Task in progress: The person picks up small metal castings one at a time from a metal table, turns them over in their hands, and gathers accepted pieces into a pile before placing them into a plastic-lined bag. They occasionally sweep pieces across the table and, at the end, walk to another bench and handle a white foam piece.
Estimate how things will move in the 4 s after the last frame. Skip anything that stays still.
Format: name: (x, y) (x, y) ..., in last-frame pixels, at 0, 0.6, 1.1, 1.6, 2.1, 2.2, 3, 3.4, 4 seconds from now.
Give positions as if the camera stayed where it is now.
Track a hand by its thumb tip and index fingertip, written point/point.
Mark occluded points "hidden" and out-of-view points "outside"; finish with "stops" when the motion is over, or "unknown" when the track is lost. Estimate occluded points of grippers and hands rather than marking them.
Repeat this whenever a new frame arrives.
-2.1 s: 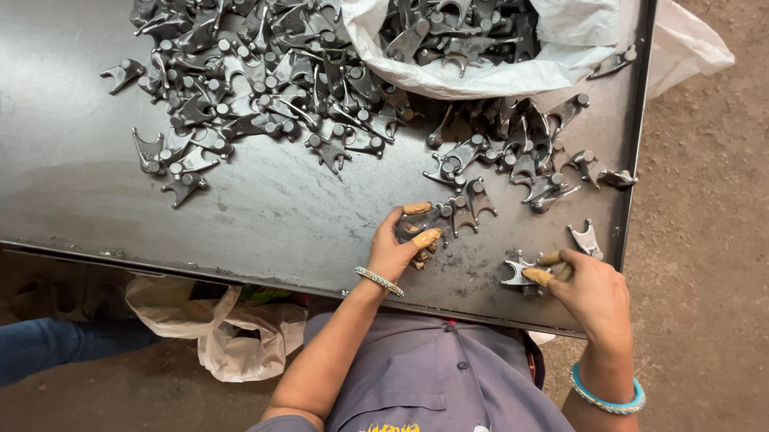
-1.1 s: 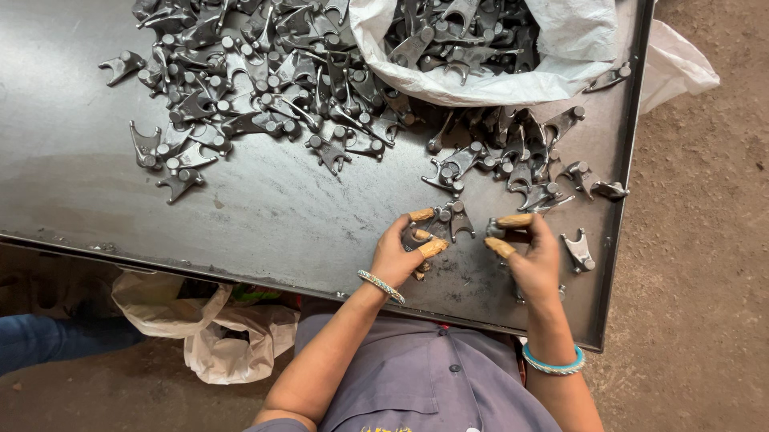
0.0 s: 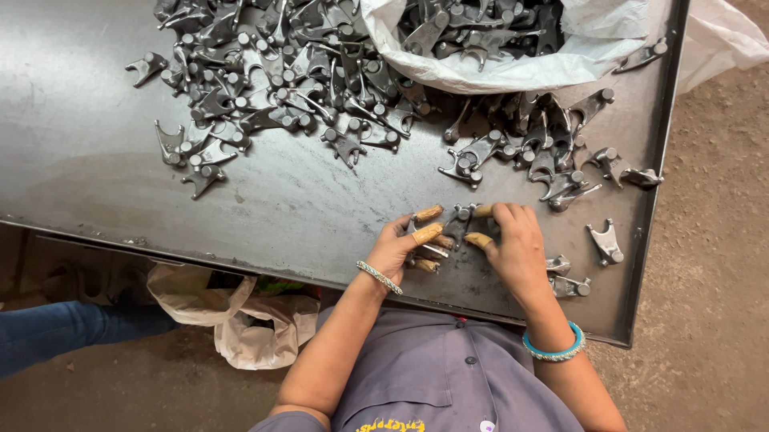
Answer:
forked metal casting: (466, 214) (476, 240) (494, 248) (492, 240) (487, 234) (486, 234) (516, 224) (548, 247) hidden
bunch of metal castings: (428, 248) (430, 249) (442, 256) (451, 267) (450, 269) (449, 269) (432, 251) (432, 249) (427, 241)
left hand: (433, 228)/(439, 213) (436, 233)/(441, 221) (450, 239)/(456, 228) (463, 249)/(468, 251) (460, 235)/(472, 248) (460, 234)/(473, 251) (420, 210)/(452, 230) (423, 218)/(443, 225) (414, 204)/(443, 212)
right hand: (472, 237)/(484, 214) (461, 244)/(479, 223) (526, 237)/(531, 217) (525, 233)/(530, 214) (516, 229)/(506, 235) (514, 228)/(506, 235) (541, 220)/(541, 225) (555, 247)/(566, 238) (468, 237)/(495, 217)

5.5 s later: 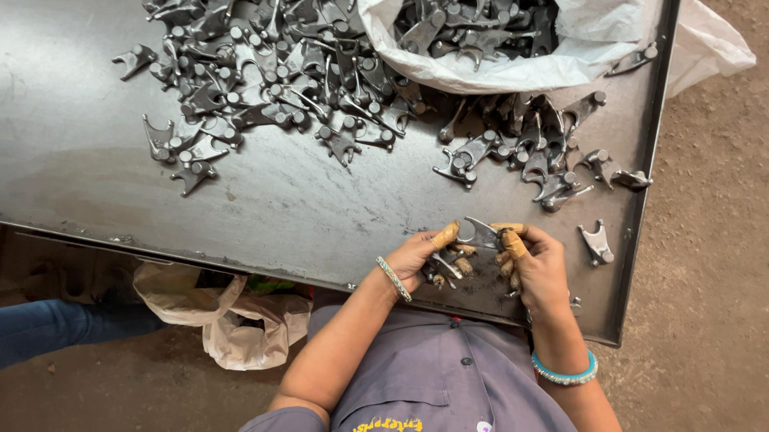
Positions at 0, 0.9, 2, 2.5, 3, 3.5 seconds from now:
bunch of metal castings: (443, 263) (434, 192) (438, 257) (405, 251) (407, 257) (427, 267)
forked metal casting: hidden hidden hidden (452, 214) (483, 216) (492, 243)
left hand: (452, 228)/(467, 238) (456, 171)/(453, 149) (446, 230)/(466, 232) (397, 216)/(430, 216) (409, 229)/(439, 217) (437, 243)/(463, 241)
right hand: (505, 235)/(498, 229) (478, 184)/(478, 149) (490, 260)/(499, 236) (459, 225)/(462, 193) (483, 226)/(493, 196) (520, 242)/(522, 212)

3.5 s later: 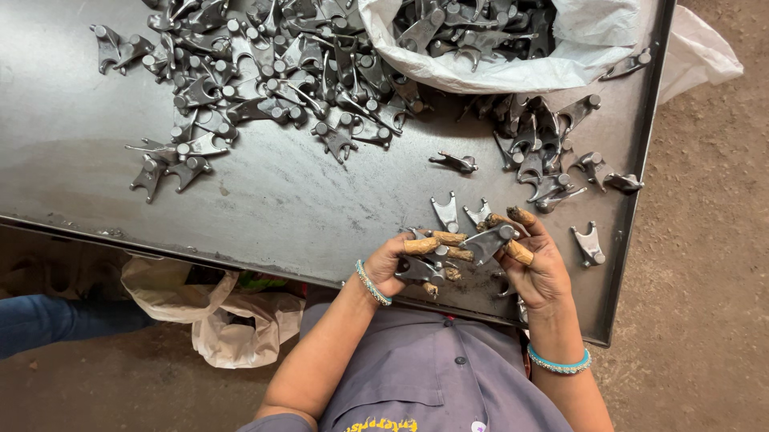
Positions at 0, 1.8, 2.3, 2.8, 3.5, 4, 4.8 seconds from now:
bunch of metal castings: (422, 265) (464, 109) hidden hidden hidden hidden hidden
forked metal casting: (478, 216) (503, 234) (508, 243) (376, 260) (364, 264) (355, 267) (355, 267)
forked metal casting: (559, 198) (559, 198) (559, 198) (555, 206) (513, 237) (505, 234) (456, 247)
left hand: (432, 241)/(458, 240) (451, 65)/(482, 54) (496, 232)/(482, 200) (369, 260)/(363, 251) (425, 224)/(409, 215) (456, 229)/(470, 235) (425, 193)/(493, 218)
right hand: (514, 242)/(516, 212) (489, 245)/(526, 229) (478, 250)/(518, 222) (525, 212)/(552, 192) (531, 259)/(531, 233) (529, 247)/(509, 234) (538, 211)/(553, 197)

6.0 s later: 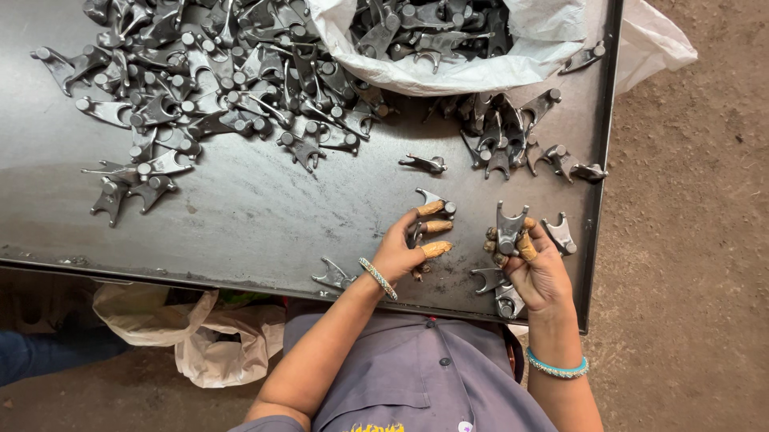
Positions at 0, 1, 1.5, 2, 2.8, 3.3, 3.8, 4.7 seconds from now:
shiny forked metal casting: (435, 204) (372, 233) hidden hidden hidden hidden hidden hidden
forked metal casting: (416, 240) (374, 254) hidden hidden hidden hidden hidden hidden
forked metal casting: hidden (442, 212) (455, 218) (419, 233) hidden hidden hidden hidden
forked metal casting: (423, 163) (423, 163) (423, 163) (423, 163) (443, 196) (463, 207) (415, 237) hidden
bunch of metal castings: hidden hidden (395, 243) (396, 244) (392, 243) (397, 245) (412, 252) hidden
left hand: (445, 247)/(440, 208) (356, 204)/(400, 208) (379, 205)/(419, 214) (372, 208)/(414, 213) (369, 209)/(410, 216) (373, 206)/(419, 217) (396, 202)/(437, 211) (445, 92)/(445, 62)
right hand: (524, 235)/(521, 223) (446, 221)/(453, 202) (472, 224)/(464, 210) (441, 228)/(440, 208) (455, 214)/(466, 184) (493, 207)/(471, 208) (440, 236)/(439, 223) (440, 199)/(472, 145)

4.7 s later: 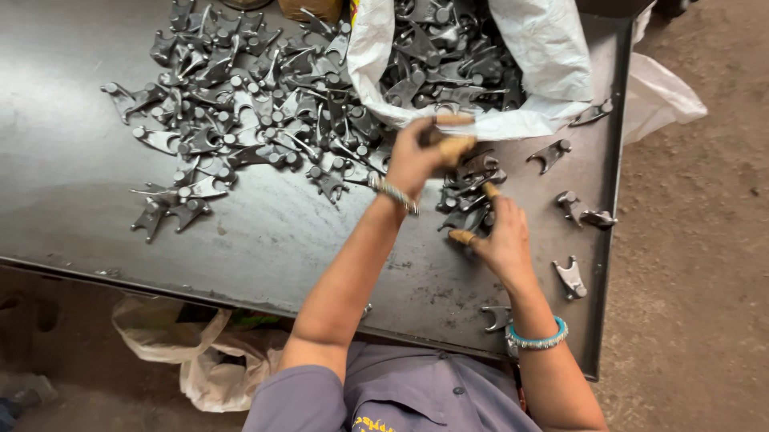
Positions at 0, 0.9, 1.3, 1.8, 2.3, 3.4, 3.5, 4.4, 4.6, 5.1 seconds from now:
forked metal casting: hidden (414, 263) (448, 277) (445, 272) (380, 254) (415, 277) hidden hidden hidden hidden
forked metal casting: hidden (455, 251) (455, 251) (455, 251) (447, 264) (451, 274) (429, 275) hidden hidden hidden
forked metal casting: hidden (444, 233) (444, 233) (444, 233) (444, 233) (444, 233) (444, 233) (454, 267) (475, 273) (481, 259)
forked metal casting: hidden (426, 215) (426, 215) (426, 215) (426, 215) (426, 215) (426, 215) (434, 227) stops
bunch of metal castings: hidden hidden hidden hidden hidden hidden hidden (413, 255) (415, 264) (410, 278)
left hand: (463, 140)/(464, 113) (394, 245)/(388, 234) (403, 246)/(399, 234) (407, 249)/(427, 252) (367, 230)/(395, 240) (414, 249)/(431, 251) (414, 249)/(433, 249) (436, 251)/(431, 245) (436, 259)/(437, 246) (424, 255)/(443, 252)
right hand: (454, 235)/(486, 187) (412, 282)/(429, 254) (458, 284)/(466, 264) (460, 279)/(461, 269) (439, 275)/(446, 253) (466, 267)/(462, 251) (452, 269)/(452, 253) (460, 278)/(474, 260) (491, 273)/(484, 264) (511, 258)/(488, 261)

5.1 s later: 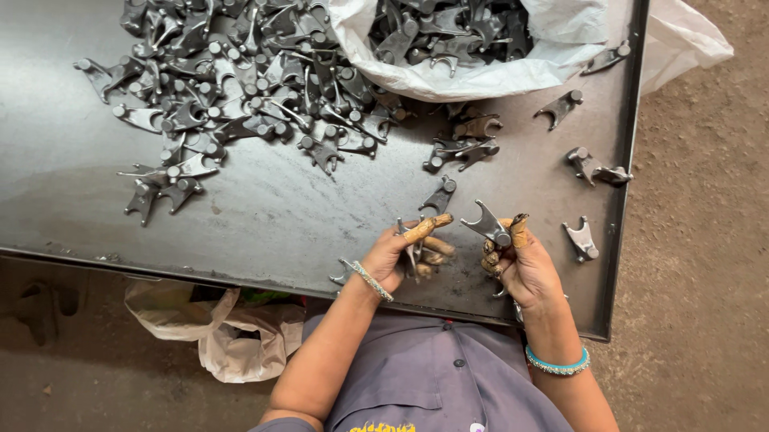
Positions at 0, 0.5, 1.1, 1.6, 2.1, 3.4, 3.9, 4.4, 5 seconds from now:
forked metal casting: (487, 224) (395, 237) hidden hidden hidden hidden hidden hidden hidden
forked metal casting: (439, 196) (437, 199) (461, 213) (476, 213) (471, 218) hidden hidden hidden hidden
bunch of metal castings: (412, 248) (399, 231) (401, 235) (421, 246) (425, 248) hidden hidden hidden hidden
forked metal casting: hidden hidden hidden hidden hidden (489, 204) (496, 231) (498, 235) (398, 242)
rusty forked metal casting: (477, 126) (477, 126) (477, 126) (477, 126) (477, 126) (485, 123) (474, 154) (463, 186) (463, 186)
left hand: (426, 223)/(446, 219) (370, 199)/(417, 201) (381, 208)/(420, 202) (405, 211)/(441, 215) (415, 218)/(442, 220) (476, 164)/(486, 124) (464, 188)/(475, 142) (439, 214)/(436, 191) (402, 206)/(414, 203)
right hand: (518, 222)/(494, 226) (460, 207)/(440, 185) (466, 227)/(472, 207) (505, 215)/(490, 212) (494, 222)/(485, 217) (476, 226)/(507, 187) (493, 253)/(521, 226) (513, 242)/(502, 231) (444, 227)/(453, 201)

